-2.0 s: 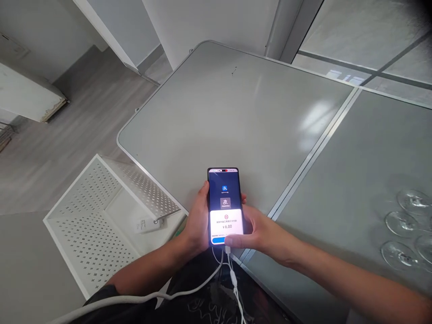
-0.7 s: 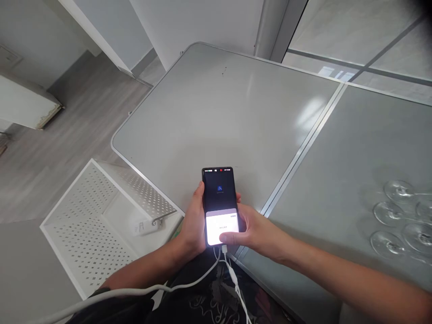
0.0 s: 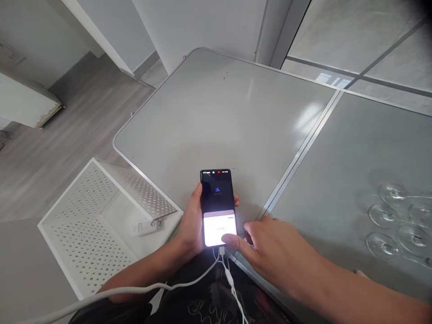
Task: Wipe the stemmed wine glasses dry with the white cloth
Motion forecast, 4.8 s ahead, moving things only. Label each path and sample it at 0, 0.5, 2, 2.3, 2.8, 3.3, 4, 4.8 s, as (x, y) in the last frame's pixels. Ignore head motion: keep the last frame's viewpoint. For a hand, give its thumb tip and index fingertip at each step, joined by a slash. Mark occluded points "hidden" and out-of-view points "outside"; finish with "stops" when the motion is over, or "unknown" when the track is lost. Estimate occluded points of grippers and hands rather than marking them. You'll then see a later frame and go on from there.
black smartphone: (218, 208) (218, 209) (221, 206) (222, 207) (222, 207) (225, 206) (227, 205) (225, 214)
left hand: (203, 184)/(231, 191) (203, 183)/(231, 189) (206, 183)/(234, 188) (208, 183)/(236, 191) (208, 185)/(235, 192) (217, 193)/(232, 187) (219, 216)/(227, 185) (215, 187)/(216, 192)
right hand: (225, 240)/(254, 254) (238, 246)/(263, 271) (238, 221)/(249, 256) (238, 223)/(250, 257) (238, 222)/(248, 255) (234, 221)/(231, 232) (241, 215)/(229, 221) (238, 219)/(229, 234)

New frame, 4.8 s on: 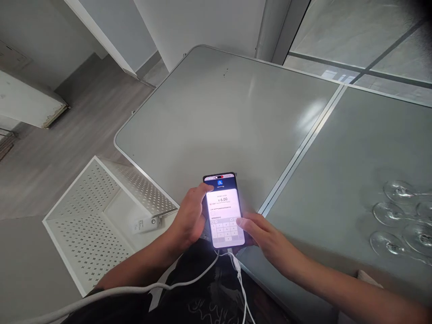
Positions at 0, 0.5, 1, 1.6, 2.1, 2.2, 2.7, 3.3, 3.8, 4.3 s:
left hand: (214, 183)/(214, 189) (214, 184)/(217, 189) (218, 195)/(221, 187) (219, 198)/(224, 182) (216, 193)/(222, 182) (216, 192)/(222, 182) (216, 192)/(222, 183) (216, 195)/(221, 183) stops
right hand: (237, 216)/(227, 231) (239, 214)/(226, 225) (238, 208)/(222, 215) (237, 202)/(219, 214) (237, 205)/(221, 212) (235, 208)/(221, 215) (234, 213)/(222, 218) (232, 222)/(220, 221) (230, 238)/(219, 224) (234, 215)/(222, 222)

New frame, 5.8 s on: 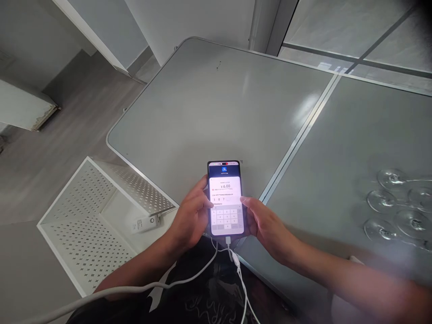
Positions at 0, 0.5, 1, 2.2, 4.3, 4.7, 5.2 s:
left hand: (215, 205)/(222, 177) (216, 203)/(222, 177) (215, 203)/(221, 177) (216, 196)/(215, 175) (213, 195)/(214, 178) (218, 203)/(219, 181) (214, 203)/(214, 179)
right hand: (242, 195)/(227, 206) (241, 194)/(223, 202) (237, 193)/(219, 201) unknown

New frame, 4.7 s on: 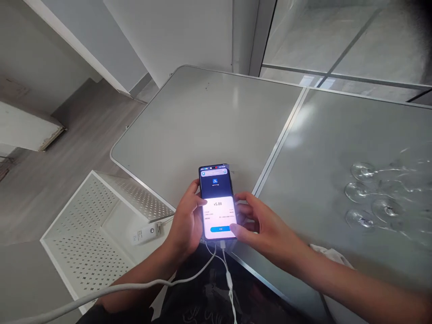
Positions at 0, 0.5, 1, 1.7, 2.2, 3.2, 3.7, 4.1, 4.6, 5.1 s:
black smartphone: (218, 202) (216, 200) (217, 200) (217, 200) (218, 200) (218, 203) (217, 203) (215, 209) (214, 212) (215, 213)
left hand: (209, 201)/(210, 182) (206, 201)/(206, 181) (207, 200)/(207, 181) (207, 196)/(208, 183) (208, 197)/(208, 181) (210, 200)/(215, 184) (208, 198)/(213, 183) (203, 191)/(207, 194) (197, 183)/(206, 191) (197, 186)/(203, 194)
right hand: (229, 225)/(228, 207) (231, 211)/(226, 206) (231, 204)/(228, 208) (232, 201)/(230, 207) (222, 225)/(223, 201) (228, 214)/(226, 207) (221, 229)/(220, 204) (222, 224)/(219, 210) (223, 230)/(218, 214) (222, 232)/(218, 212)

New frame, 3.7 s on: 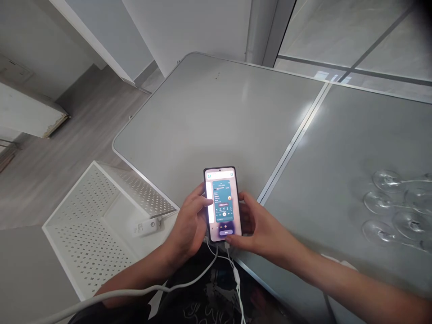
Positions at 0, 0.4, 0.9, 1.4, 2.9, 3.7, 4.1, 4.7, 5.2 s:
black smartphone: (223, 204) (221, 210) (219, 214) stops
left hand: (214, 200)/(220, 183) (208, 191)/(213, 195) (203, 182)/(212, 191) (202, 186)/(208, 195) (204, 190)/(203, 201) (204, 189)/(205, 201) stops
right hand: (226, 233)/(226, 206) (227, 227)/(224, 211) (228, 234)/(223, 216) (227, 235)/(222, 214) (230, 223)/(224, 221) (233, 224)/(226, 222) (231, 225)/(223, 217) (229, 224)/(220, 213) (231, 222)/(220, 213)

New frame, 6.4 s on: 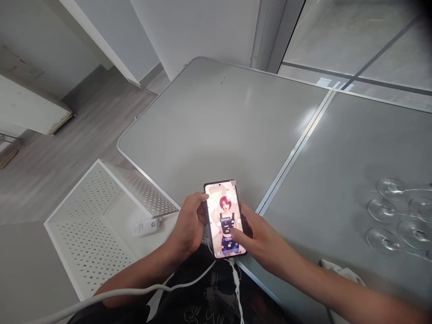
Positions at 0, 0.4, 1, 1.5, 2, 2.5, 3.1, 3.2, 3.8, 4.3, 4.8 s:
black smartphone: (225, 218) (224, 218) (224, 218) (224, 218) (225, 219) (225, 217) (217, 214) (216, 214) (220, 211) (223, 211) (224, 212)
left hand: (209, 193)/(209, 202) (209, 194)/(209, 201) (208, 193)/(211, 200) (210, 191)/(215, 201) (218, 208)/(221, 206) (206, 186)/(224, 188) (203, 182)/(232, 192) (202, 181)/(231, 192) (207, 179)/(233, 185) (210, 178)/(236, 190) (209, 180)/(238, 186)
right hand: (232, 228)/(224, 219) (229, 233)/(223, 217) (226, 232)/(225, 220) (232, 229)/(225, 219) (234, 222)/(224, 217) (238, 216)/(221, 206) (258, 230)/(254, 244) (273, 237)/(267, 249) unknown

